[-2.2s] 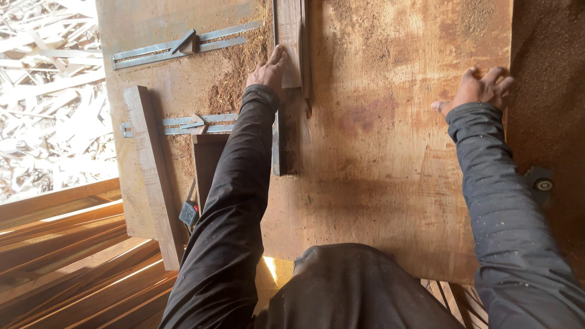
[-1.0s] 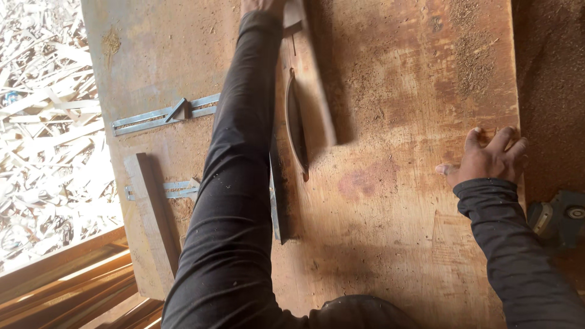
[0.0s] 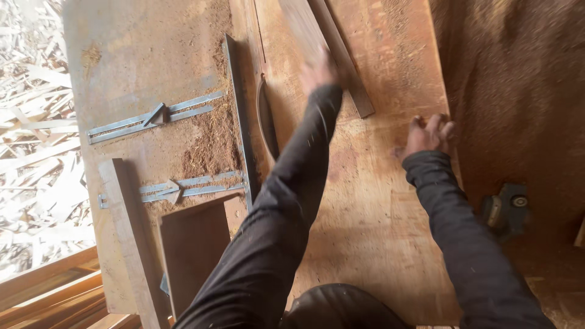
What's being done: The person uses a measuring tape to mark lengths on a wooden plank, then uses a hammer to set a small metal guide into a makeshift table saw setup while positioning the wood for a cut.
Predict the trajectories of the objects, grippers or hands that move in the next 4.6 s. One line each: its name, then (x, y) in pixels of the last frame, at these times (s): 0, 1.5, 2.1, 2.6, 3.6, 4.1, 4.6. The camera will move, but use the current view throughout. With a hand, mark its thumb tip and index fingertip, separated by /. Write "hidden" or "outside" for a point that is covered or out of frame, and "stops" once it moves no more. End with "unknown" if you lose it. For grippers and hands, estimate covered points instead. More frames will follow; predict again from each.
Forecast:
light brown wooden plank: (306, 32) (398, 223) (413, 296) (389, 196) (415, 252) (426, 280) (431, 290)
blue tape measure with red button: (165, 284) (165, 284) (165, 284) (165, 284) (161, 320) outside outside
left hand: (337, 67)/(319, 45) outside/(270, 323) outside outside (175, 315)/(150, 310) outside outside/(364, 324)
right hand: (393, 153)/(419, 116) (420, 320)/(438, 297) outside (401, 278)/(425, 254) outside/(440, 320) outside outside

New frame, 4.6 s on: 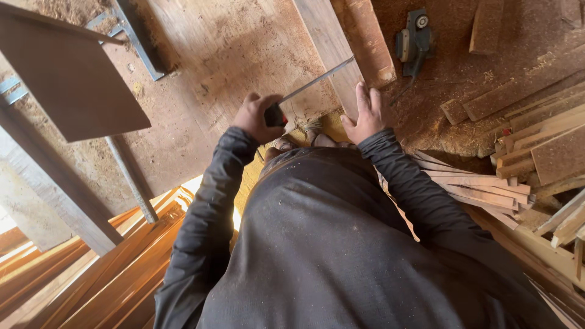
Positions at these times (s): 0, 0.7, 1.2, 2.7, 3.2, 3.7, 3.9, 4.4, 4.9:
light brown wooden plank: (329, 38) (335, 45) (335, 44) (347, 61) (345, 62) (349, 62) stops
blue tape measure with red button: (274, 115) (272, 104) (268, 105) (266, 135) (266, 133) (263, 132) (262, 132) (274, 127) (307, 117)
left hand: (281, 130)/(280, 98) (278, 121)/(278, 88) (274, 122)/(273, 89) (274, 153)/(275, 119) (271, 150)/(276, 117) (271, 151)/(274, 116) (270, 151)/(273, 116) (278, 143)/(285, 119) (322, 132)/(317, 109)
right hand: (345, 119)/(361, 83) (348, 118)/(365, 83) (348, 117)/(366, 82) (386, 107)/(351, 112) (383, 107)/(348, 111) (385, 106)/(349, 112) (385, 106)/(349, 112) (384, 105)/(379, 104) (368, 90)/(365, 93)

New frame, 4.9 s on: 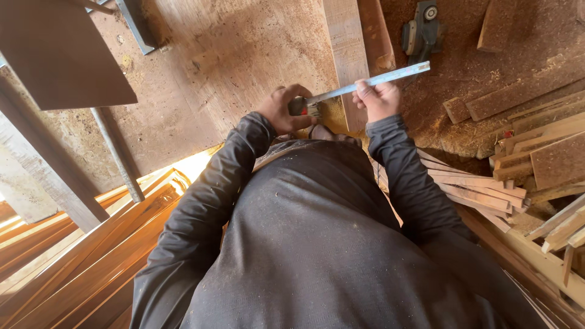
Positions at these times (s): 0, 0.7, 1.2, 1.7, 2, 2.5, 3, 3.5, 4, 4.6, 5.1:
light brown wooden plank: (346, 46) (346, 46) (346, 46) (346, 46) (346, 46) (346, 46) (346, 46) (346, 46) outside outside outside
blue tape measure with red button: (298, 106) (261, 113) (262, 112) (265, 111) (265, 113) (267, 113) (269, 114) (267, 114) (232, 154) (135, 217) (69, 167)
left hand: (310, 122)/(306, 99) (274, 122)/(269, 99) (276, 119)/(271, 96) (276, 119)/(272, 96) (276, 120)/(271, 96) (278, 121)/(272, 94) (280, 121)/(273, 94) (279, 122)/(272, 96) (238, 164)/(223, 130) (137, 207)/(118, 210) (74, 160)/(39, 170)
right hand: (361, 81)/(358, 84) (377, 71)/(377, 69) (371, 74)/(375, 69) (371, 73)/(376, 67) (371, 72)/(375, 67) (371, 70)/(375, 64) (372, 69)/(376, 64) (371, 73)/(375, 67) (352, 104)/(364, 95) (344, 113)/(347, 109) (310, 122)/(333, 104)

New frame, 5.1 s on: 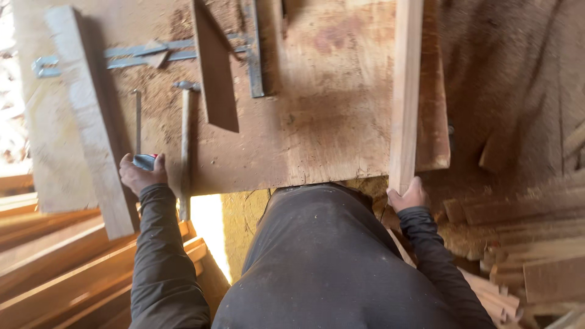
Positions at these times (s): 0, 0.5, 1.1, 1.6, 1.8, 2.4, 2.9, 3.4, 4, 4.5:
light brown wooden plank: (406, 82) (403, 89) (401, 83) (423, 109) (432, 108) (420, 100) (404, 112) (400, 128) (384, 107) (334, 190)
blue tape measure with red button: (144, 162) (140, 146) (155, 163) stops
plywood guard panel with writing: (215, 64) (215, 64) (215, 64) (215, 64) (215, 64) (230, 63) (226, 6) (280, 17) stops
left hand: (162, 158)/(128, 158) (158, 148)/(126, 144) (199, 174)/(182, 167) (413, 208)/(400, 190) (419, 211)/(403, 190) (248, 139)/(265, 120) (308, 61)/(302, 41) unknown
right hand: (391, 189)/(413, 180) (404, 172)/(390, 168) (389, 187)/(420, 174) (409, 214)/(422, 192) (418, 216)/(425, 191) (425, 198)/(436, 178) (409, 200)/(418, 191) (412, 204)/(411, 195) (408, 225)/(395, 197) (368, 182)/(365, 169)

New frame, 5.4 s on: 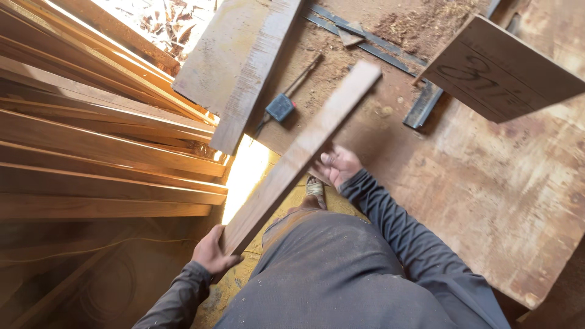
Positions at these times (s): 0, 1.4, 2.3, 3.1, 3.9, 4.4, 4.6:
light brown wooden plank: (302, 155) (304, 80) stops
grey-brown plank with saw marks: (261, 64) (262, 62) (261, 132) (271, 249) (365, 300) (369, 244) (368, 242)
left hand: (241, 257)/(228, 229) (245, 137)/(216, 125) (238, 246)/(248, 231) outside outside outside/(297, 311) (298, 328)/(298, 304)
right hand: (325, 157)/(320, 145) (380, 227)/(381, 229) (366, 228)/(368, 209) (265, 285)/(269, 270) outside (357, 290)/(350, 279) (383, 270)/(396, 253)

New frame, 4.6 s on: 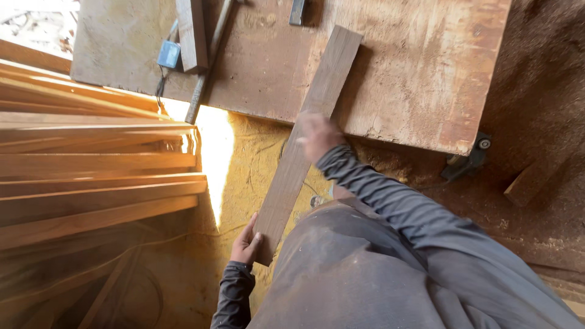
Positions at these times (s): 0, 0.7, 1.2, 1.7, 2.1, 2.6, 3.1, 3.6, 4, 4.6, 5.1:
grey-brown plank with saw marks: (304, 142) (305, 97) (302, 83) (303, 74) (301, 67) (302, 62) (302, 54) (302, 47) (302, 41) (305, 40) (301, 35)
left hand: (260, 235)/(255, 216) (267, 198)/(265, 183) (273, 178)/(269, 166) (273, 168)/(268, 157) (273, 162)/(273, 154) (275, 156)/(275, 149) (277, 147)/(277, 142) (278, 140)/(276, 135) (280, 136)/(274, 138) (282, 132)/(275, 134) (282, 125)/(268, 127)
right hand: (300, 141)/(304, 120) (304, 103)/(332, 78) (304, 81)/(330, 55) (302, 71)/(332, 43) (300, 61)/(321, 25) (302, 52)/(322, 18) (303, 42)/(322, 8) (302, 32)/outside (300, 28)/outside (309, 32)/(324, 1) (291, 67)/(308, 35)

